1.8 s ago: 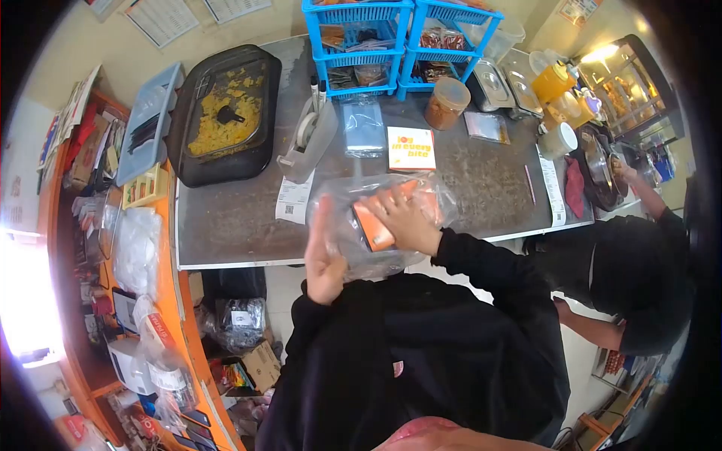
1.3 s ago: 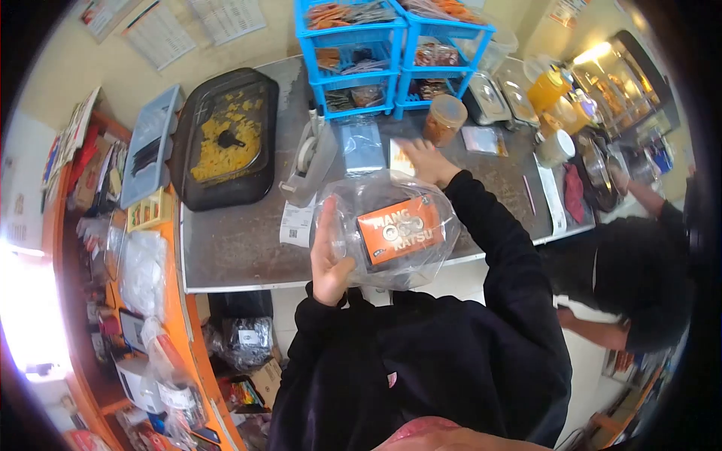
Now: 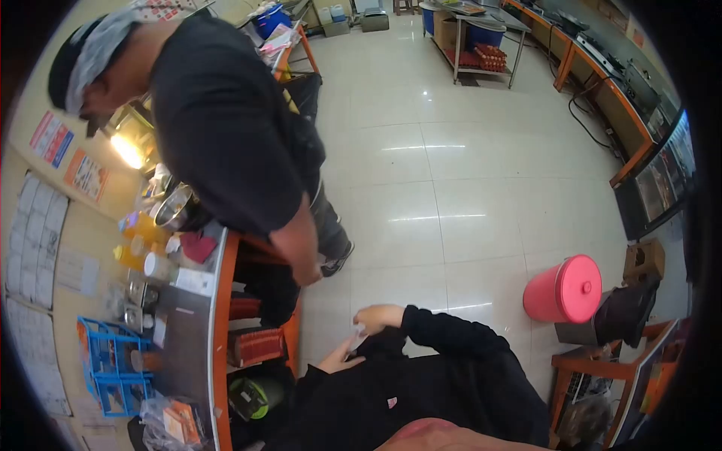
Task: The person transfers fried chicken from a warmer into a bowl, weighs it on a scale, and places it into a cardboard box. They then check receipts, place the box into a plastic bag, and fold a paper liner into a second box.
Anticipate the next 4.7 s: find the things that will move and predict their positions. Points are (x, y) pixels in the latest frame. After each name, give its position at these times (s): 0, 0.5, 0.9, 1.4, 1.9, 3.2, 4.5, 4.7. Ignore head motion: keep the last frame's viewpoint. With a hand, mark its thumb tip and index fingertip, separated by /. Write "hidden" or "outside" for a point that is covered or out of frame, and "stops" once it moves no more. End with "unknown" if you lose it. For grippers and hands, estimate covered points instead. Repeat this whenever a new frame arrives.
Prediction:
white paper liner sheet: hidden hidden hidden (276, 41) (276, 41) (275, 40) (306, 41) (304, 53)
left hand: (355, 352)/(349, 333) (404, 196)/(400, 190) (371, 148)/(365, 148) (340, 116)/(337, 121) (315, 84)/(309, 87) (281, 39)/(286, 44) (300, 42)/(294, 47) (308, 48)/(302, 59)
right hand: (364, 335)/(358, 321) (522, 250)/(526, 249) (481, 169)/(482, 170) (342, 49)/(343, 50) (290, 35)/(285, 35) (284, 34)/(285, 34) (296, 39)/(288, 43) (298, 49)/(294, 49)

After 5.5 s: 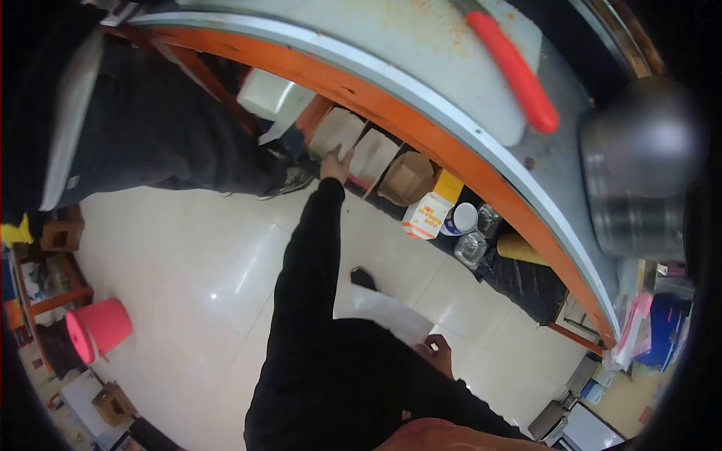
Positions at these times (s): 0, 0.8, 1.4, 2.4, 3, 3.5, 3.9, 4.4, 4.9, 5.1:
white paper liner sheet: (390, 317) (406, 302) (404, 304) (190, 395) (33, 312) (12, 205) hidden hidden hidden hidden
cardboard takeaway box with white interior: (336, 133) (334, 141) (330, 139) (135, 379) (30, 307) (28, 214) (46, 106) outside stops
left hand: (351, 153)/(340, 151) (351, 137)/(349, 134) (353, 131)/(352, 123) (135, 397)/(136, 379) unknown
right hand: (422, 344)/(427, 342) (427, 334)/(432, 331) (425, 338)/(431, 334) (166, 382)/(147, 364) (30, 279)/(30, 273) (17, 190)/(21, 186) unknown

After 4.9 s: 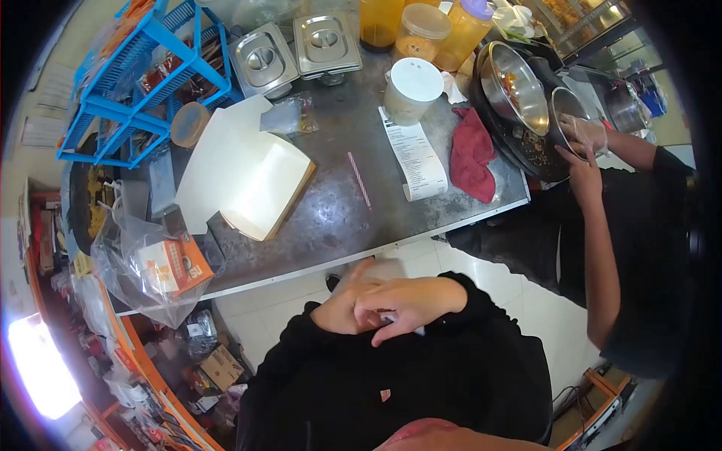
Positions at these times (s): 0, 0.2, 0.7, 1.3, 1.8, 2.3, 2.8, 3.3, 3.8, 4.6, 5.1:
white paper liner sheet: (384, 282) (392, 277) (358, 268) (396, 303) (362, 249) (356, 259) (223, 278) (164, 398) (142, 398) (160, 306) (198, 300)
left hand: (385, 318)/(398, 296) (382, 293)/(389, 278) (334, 265)/(320, 229) (357, 277)/(354, 252) (318, 251)/(317, 238) (296, 268)/(294, 256) (176, 306)/(171, 288) (114, 370)/(120, 382) (97, 367)/(99, 373) (131, 331)/(111, 312) (181, 330)/(144, 302)
right hand: (375, 339)/(363, 319) (416, 286)/(406, 251) (385, 291)/(385, 285) (402, 306)/(413, 296) (420, 246)/(413, 236) (415, 254)/(413, 243) (333, 249)/(355, 247) (259, 411)/(231, 431) (187, 423)/(159, 431) (163, 255)/(170, 242) (199, 249)/(209, 237)

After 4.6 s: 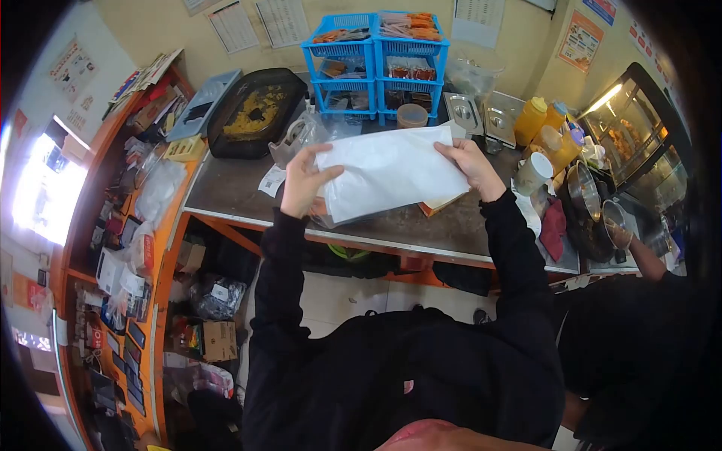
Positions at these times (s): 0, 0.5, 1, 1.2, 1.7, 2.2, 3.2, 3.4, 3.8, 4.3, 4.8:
white paper liner sheet: (390, 171) (420, 189) (424, 170) (422, 177) (420, 187) (456, 170) (442, 168) (436, 169) (448, 179) (448, 174) (456, 180)
cardboard takeaway box with white interior: (438, 204) (438, 204) (438, 204) (438, 204) (438, 204) (438, 204) (435, 156) (436, 160) (447, 171) (450, 176) (455, 178)
left hand: (339, 169)/(330, 144) (377, 204)/(361, 166) (410, 170)/(409, 167) (401, 184)/(399, 178) (396, 192)/(394, 186) (442, 152)/(444, 148) (428, 156)/(423, 145) (422, 173)/(407, 158) (425, 174)/(422, 157) (438, 170)/(431, 160) (464, 186)/(450, 187)
right hand: (438, 144)/(433, 146) (453, 159)/(451, 162) (456, 168)/(458, 143) (448, 181)/(453, 154) (448, 192)/(444, 181) (489, 180)/(490, 178) (439, 182)/(439, 179) (434, 180)/(435, 178) (443, 190)/(445, 188) (466, 179)/(467, 172) (470, 178)/(470, 178)

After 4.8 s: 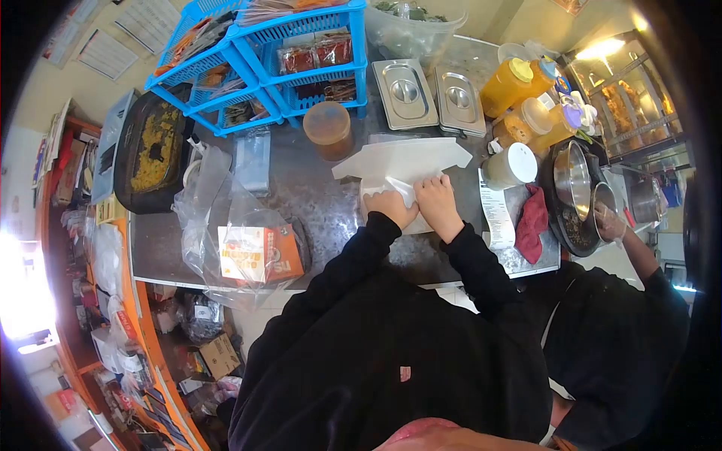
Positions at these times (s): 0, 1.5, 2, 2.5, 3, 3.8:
white paper liner sheet: (402, 200) (406, 216) (406, 214) (404, 209) (401, 205) (408, 203)
cardboard takeaway box with white interior: (403, 180) (407, 199) (405, 194) (402, 190) stops
left hand: (413, 208)/(395, 210) (392, 224)/(391, 209) (391, 232)/(392, 198) (393, 219)/(391, 204) (386, 200)/(396, 191) (380, 203)/(383, 193)
right hand: (421, 195)/(422, 194) (422, 209)/(425, 203) (430, 198)/(428, 194) (421, 222)/(414, 203) (413, 224)/(406, 199) (386, 209)/(397, 216)

